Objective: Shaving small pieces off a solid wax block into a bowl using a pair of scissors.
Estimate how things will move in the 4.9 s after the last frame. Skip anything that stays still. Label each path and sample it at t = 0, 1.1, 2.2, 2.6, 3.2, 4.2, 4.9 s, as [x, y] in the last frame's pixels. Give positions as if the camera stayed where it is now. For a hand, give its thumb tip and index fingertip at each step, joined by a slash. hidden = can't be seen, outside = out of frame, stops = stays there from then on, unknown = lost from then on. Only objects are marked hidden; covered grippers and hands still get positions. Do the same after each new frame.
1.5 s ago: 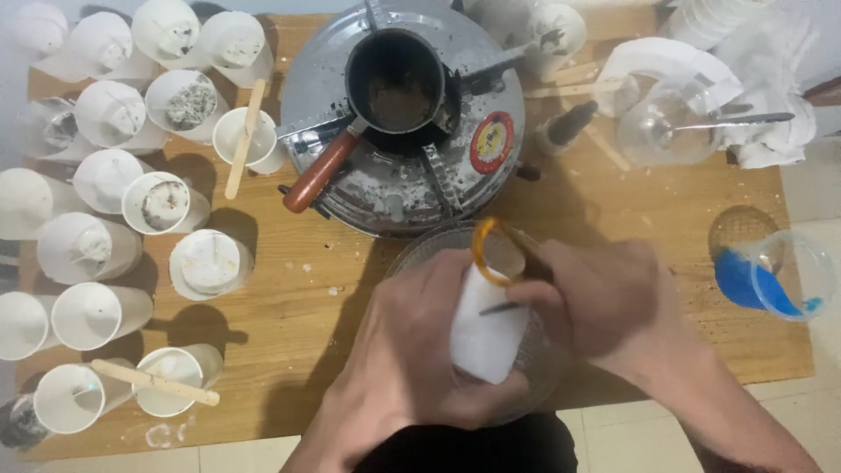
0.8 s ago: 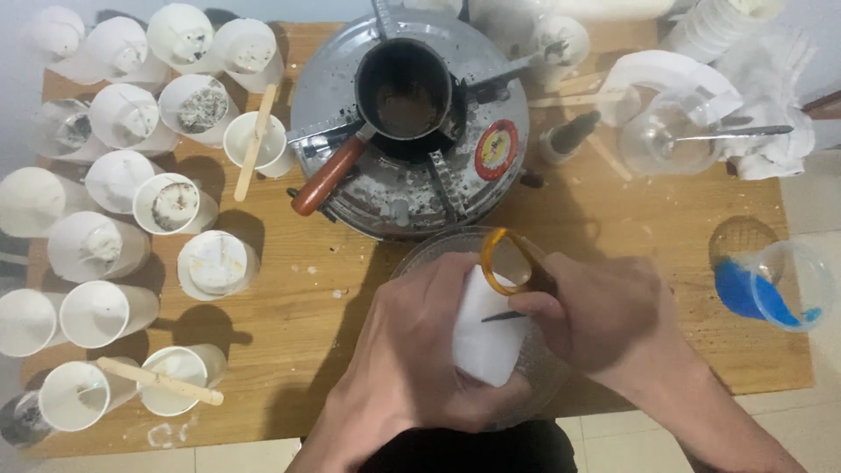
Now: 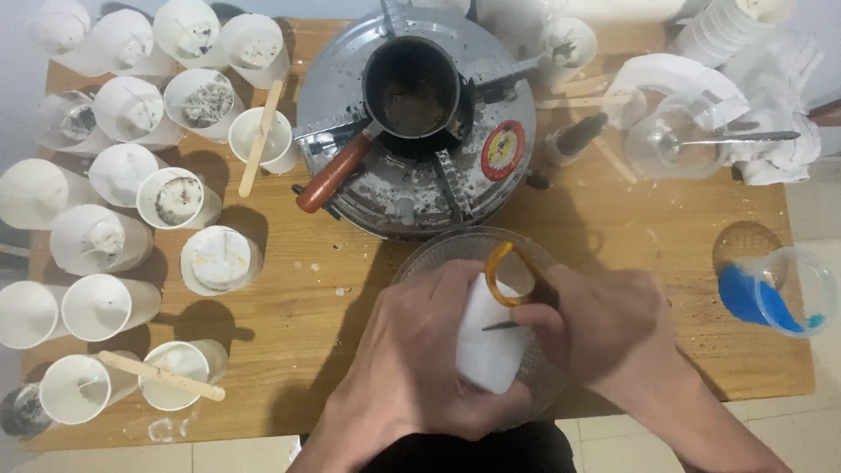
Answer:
white wax block: [491, 336] [489, 326] [488, 323] [493, 330] [500, 331] [504, 349] [509, 344]
orange-handled scissors: [539, 294] [537, 296] [535, 278] [541, 270] [546, 275] [537, 311] [547, 280]
left hand: [521, 379]/[505, 282] [516, 368]/[491, 285] [513, 358]/[487, 287] [516, 373]/[484, 301] [537, 346]/[483, 310] [529, 333]/[480, 331] [537, 385]/[486, 322]
right hand: [517, 313]/[526, 256] [508, 315]/[522, 239] [512, 302]/[544, 285] [522, 287]/[560, 288] [525, 293]/[569, 300] [510, 332]/[552, 331] [528, 290]/[563, 312]

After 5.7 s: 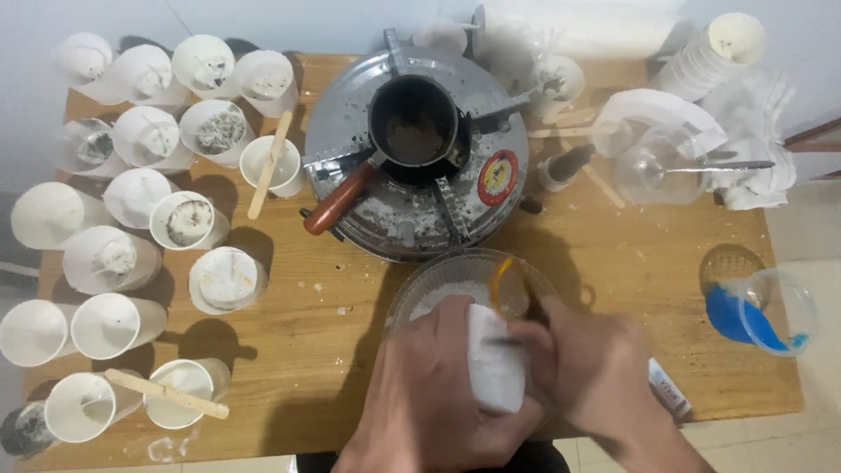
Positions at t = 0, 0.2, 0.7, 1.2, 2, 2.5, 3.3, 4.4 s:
white wax block: [495, 359] [495, 362] [502, 367] [502, 368] [511, 382] [502, 372] [502, 368] [492, 355]
orange-handled scissors: [534, 310] [530, 327] [539, 306] [540, 300] [549, 294] [547, 305] [548, 296] [545, 333]
left hand: [520, 390]/[477, 339] [525, 388]/[472, 340] [527, 407]/[487, 340] [526, 410]/[486, 338] [534, 423]/[496, 350] [525, 404]/[488, 344] [524, 406]/[482, 347] [528, 379]/[481, 329]
right hand: [512, 325]/[546, 330] [509, 345]/[546, 353] [523, 319]/[538, 310] [522, 312]/[542, 309] [542, 303]/[572, 339] [533, 315]/[562, 330] [534, 306]/[567, 325] [528, 352]/[534, 337]

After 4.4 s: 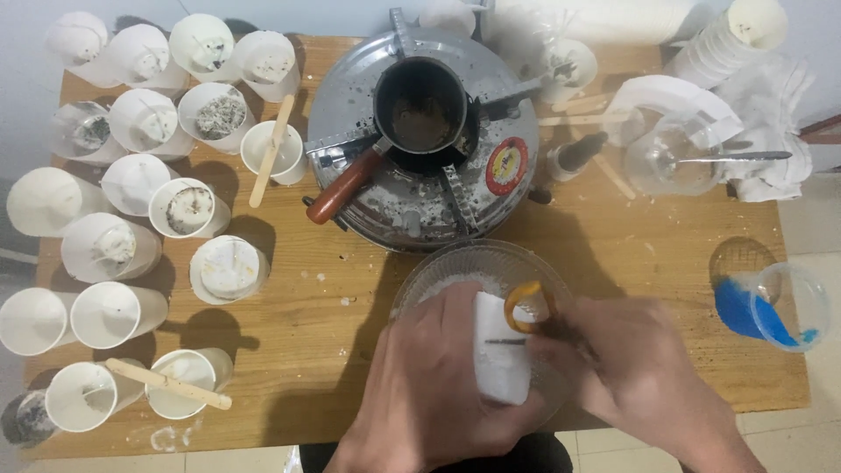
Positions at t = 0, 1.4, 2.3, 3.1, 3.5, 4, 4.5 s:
orange-handled scissors: [553, 327] [553, 319] [555, 312] [549, 322] [550, 355] [554, 340] [560, 322]
left hand: [538, 374]/[489, 323] [539, 379]/[490, 313] [537, 379]/[492, 323] [544, 376]/[490, 313] [546, 381]/[489, 314] [540, 387]/[481, 335] [532, 405]/[475, 334]
right hand: [537, 346]/[542, 331] [533, 337]/[563, 344] [539, 328]/[568, 328] [533, 340]/[575, 358] [531, 373]/[555, 364] [541, 356]/[564, 363] [548, 330]/[583, 349]

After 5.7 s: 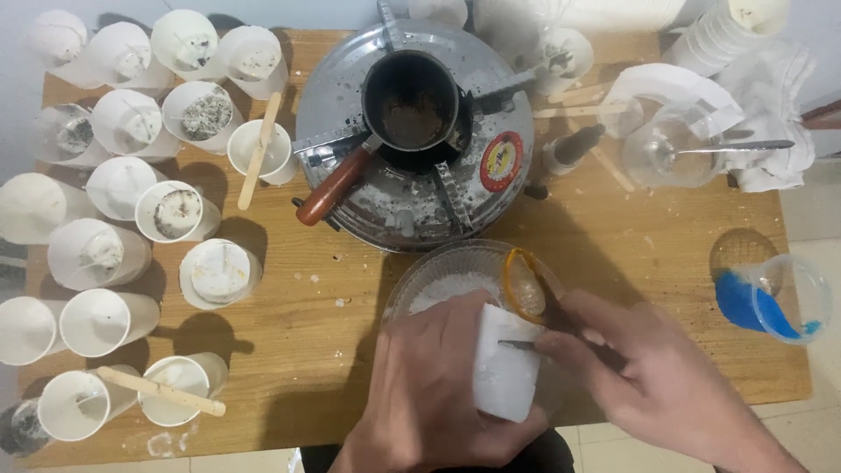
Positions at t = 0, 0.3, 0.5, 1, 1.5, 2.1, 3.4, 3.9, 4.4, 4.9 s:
white wax block: [506, 364] [497, 359] [496, 360] [497, 356] [496, 356] [488, 367] [486, 368] [494, 363] stops
orange-handled scissors: [557, 318] [566, 316] [563, 317] [565, 311] [569, 308] [562, 312] [556, 347] [553, 315] [546, 362] [561, 332]
left hand: [548, 382]/[494, 339] [529, 389]/[480, 316] [529, 389]/[482, 316] [529, 394]/[485, 298] [531, 397]/[489, 298] [526, 404]/[473, 323] [542, 398]/[476, 329] [529, 401]/[473, 336] [544, 387]/[470, 336] [521, 396]/[469, 333]
right hand: [544, 338]/[577, 355] [557, 339]/[578, 352] [553, 339]/[581, 358] [553, 338]/[593, 353] [558, 329]/[591, 351] [551, 334]/[587, 354] [541, 367]/[541, 328] [546, 339]/[549, 287] [527, 384]/[564, 383] [552, 345]/[567, 347]

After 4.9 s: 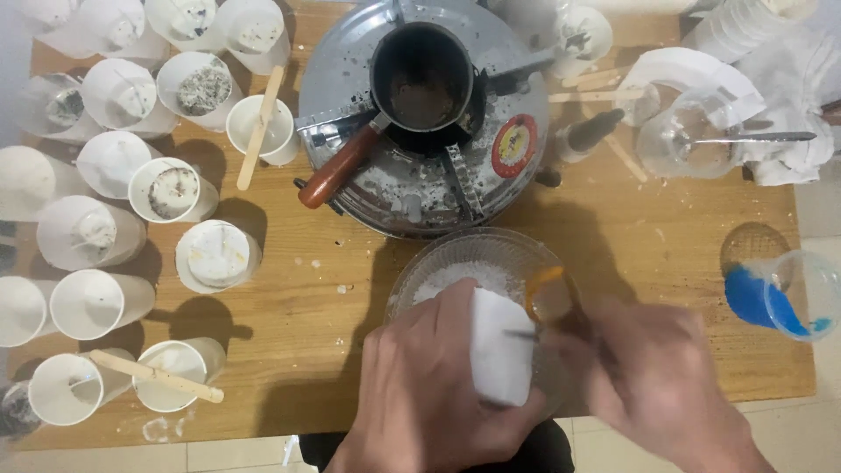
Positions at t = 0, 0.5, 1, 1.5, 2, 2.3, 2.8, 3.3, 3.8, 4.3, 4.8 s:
white wax block: [502, 348] [503, 350] [500, 351] [500, 352] [499, 350] [497, 350] [499, 353] [500, 357] [498, 360] [510, 367] [499, 364]
orange-handled scissors: [573, 323] [553, 358] [573, 322] [562, 318] [551, 311] [545, 312] [580, 316] [565, 316] [556, 315] [544, 311] [575, 310]
left hand: [531, 388]/[479, 322] [550, 376]/[482, 326] [532, 377]/[476, 305] [530, 370]/[472, 332] [540, 372]/[473, 320] [552, 366]/[475, 325] [537, 380]/[478, 300] [551, 387]/[479, 293] [551, 385]/[480, 306] [549, 393]/[491, 315] [523, 392]/[485, 298]
right hand: [564, 337]/[578, 339] [537, 379]/[560, 375] [566, 352]/[581, 347] [549, 347]/[566, 349] [541, 340]/[547, 340] [535, 339]/[539, 333] [584, 346]/[599, 356] [555, 346]/[565, 337] [546, 343]/[556, 336] [532, 336]/[560, 356] [563, 335]/[603, 356]

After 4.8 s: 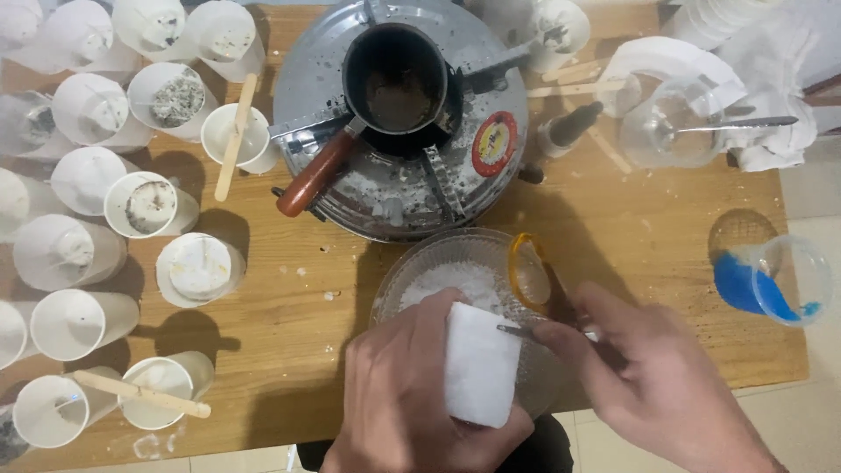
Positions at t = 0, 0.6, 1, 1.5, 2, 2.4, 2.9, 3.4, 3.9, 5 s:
white wax block: [481, 365] [499, 375] [488, 367] [488, 369] [473, 357] [490, 363] [475, 364] [476, 368] [475, 349] [461, 332]
orange-handled scissors: [559, 306] [547, 307] [562, 309] [553, 308] [536, 294] [545, 295] [554, 308] [543, 309] [550, 331] [584, 340]
left hand: [507, 393]/[464, 300] [527, 406]/[482, 330] [524, 386]/[461, 296] [525, 396]/[458, 293] [526, 373]/[454, 292] [531, 381]/[469, 297] [516, 384]/[443, 295] [515, 379]/[449, 292] [518, 369]/[450, 282] [497, 361]/[442, 260]
right hand: [547, 332]/[588, 351] [541, 332]/[555, 343] [553, 338]/[569, 340] [542, 335]/[568, 347] [525, 322]/[542, 333] [535, 326]/[543, 324] [545, 338]/[548, 330] [532, 332]/[554, 350] [544, 358]/[565, 366] [590, 374]/[555, 327]

